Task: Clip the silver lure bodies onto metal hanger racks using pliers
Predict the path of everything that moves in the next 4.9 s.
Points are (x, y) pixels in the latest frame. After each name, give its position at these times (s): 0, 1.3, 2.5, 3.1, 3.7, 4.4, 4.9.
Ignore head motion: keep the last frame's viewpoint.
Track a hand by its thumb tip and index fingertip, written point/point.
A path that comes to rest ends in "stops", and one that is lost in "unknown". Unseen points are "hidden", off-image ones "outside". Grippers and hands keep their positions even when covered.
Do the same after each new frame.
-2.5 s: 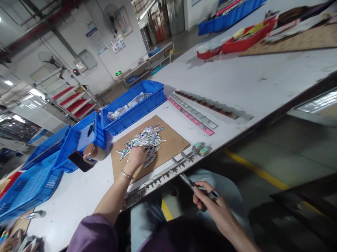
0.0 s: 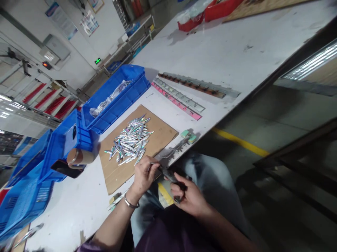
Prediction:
metal pliers: (171, 177) (174, 190) (164, 182) (165, 183) (164, 185) (164, 185) (166, 189)
silver lure body: hidden (130, 144) (144, 169) (145, 171) (145, 173) (144, 173) (146, 171)
left hand: (158, 164)/(159, 165) (133, 147)/(135, 140) (148, 170)/(150, 170) (151, 172)/(152, 171) (151, 172)/(152, 171) (146, 170)/(148, 167) (115, 150)/(118, 150)
right hand: (174, 172)/(168, 180) (172, 190)/(173, 188) (165, 186)/(162, 180) (168, 189)/(163, 180) (168, 179)/(163, 189) (167, 183)/(165, 185) (167, 189)/(167, 190)

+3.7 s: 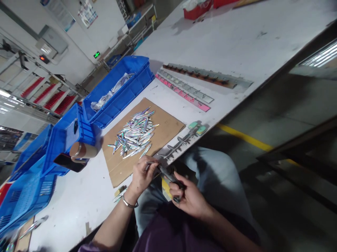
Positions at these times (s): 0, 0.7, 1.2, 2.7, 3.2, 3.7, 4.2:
metal pliers: (170, 176) (171, 177) (173, 181) (163, 181) (162, 179) (163, 183) (160, 177)
left hand: (157, 163)/(159, 163) (152, 162)/(153, 159) (119, 143)/(121, 143) (146, 169)/(148, 170) (147, 168)/(149, 169) (147, 168)/(149, 169) (149, 171)/(150, 170)
right hand: (175, 170)/(169, 180) (174, 175)/(172, 177) (175, 180)/(174, 181) (163, 183)/(161, 180) (167, 187)/(163, 177) stops

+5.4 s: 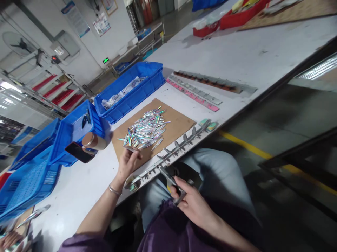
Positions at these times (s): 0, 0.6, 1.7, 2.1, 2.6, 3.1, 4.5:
metal pliers: (170, 180) (166, 178) (165, 173) (168, 176) (168, 178) (168, 184) (161, 184)
silver lure body: (131, 148) (148, 163) (152, 162) stops
silver lure body: hidden hidden hidden hidden hidden (114, 141) (143, 171)
left hand: (137, 151)/(137, 150) (155, 165)/(156, 166) (156, 165)/(157, 166) (156, 166)/(157, 167) (124, 140)/(125, 141) (121, 140)/(120, 142) (147, 172)/(148, 173)
right hand: (174, 177)/(176, 183) (167, 182)/(164, 175) (170, 180)/(166, 176) (167, 179)/(166, 179) (169, 175)/(170, 179) (169, 181)/(170, 184) (159, 185)/(159, 182)

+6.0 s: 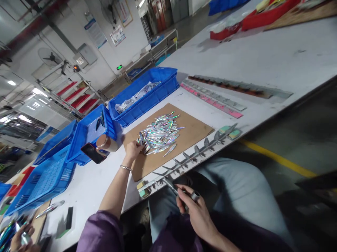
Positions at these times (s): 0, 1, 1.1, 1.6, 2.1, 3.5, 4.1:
metal pliers: (175, 190) (163, 189) (163, 191) (165, 189) (168, 194) (165, 191) (164, 203)
left hand: (142, 146)/(141, 147) (154, 181)/(155, 181) (155, 182)/(155, 182) (155, 181)/(155, 181) (154, 183)/(155, 181) (132, 144)/(134, 143) (127, 168)/(129, 166)
right hand: (177, 188)/(174, 189) (170, 203)/(163, 192) (167, 203)/(163, 193) (171, 200)/(166, 193) (170, 191)/(173, 198) (168, 186)/(167, 193) (165, 200)/(168, 205)

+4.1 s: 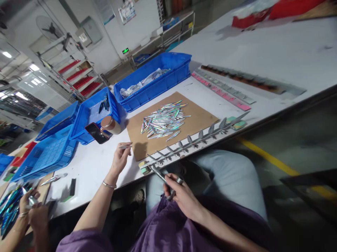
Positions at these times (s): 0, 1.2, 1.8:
silver lure body: (125, 146) (143, 163) (142, 162)
left hand: (130, 147)/(131, 146) (148, 165)/(149, 165) (148, 165)/(148, 164)
right hand: (164, 175)/(165, 181) (160, 174)/(158, 177) (160, 173)/(158, 178)

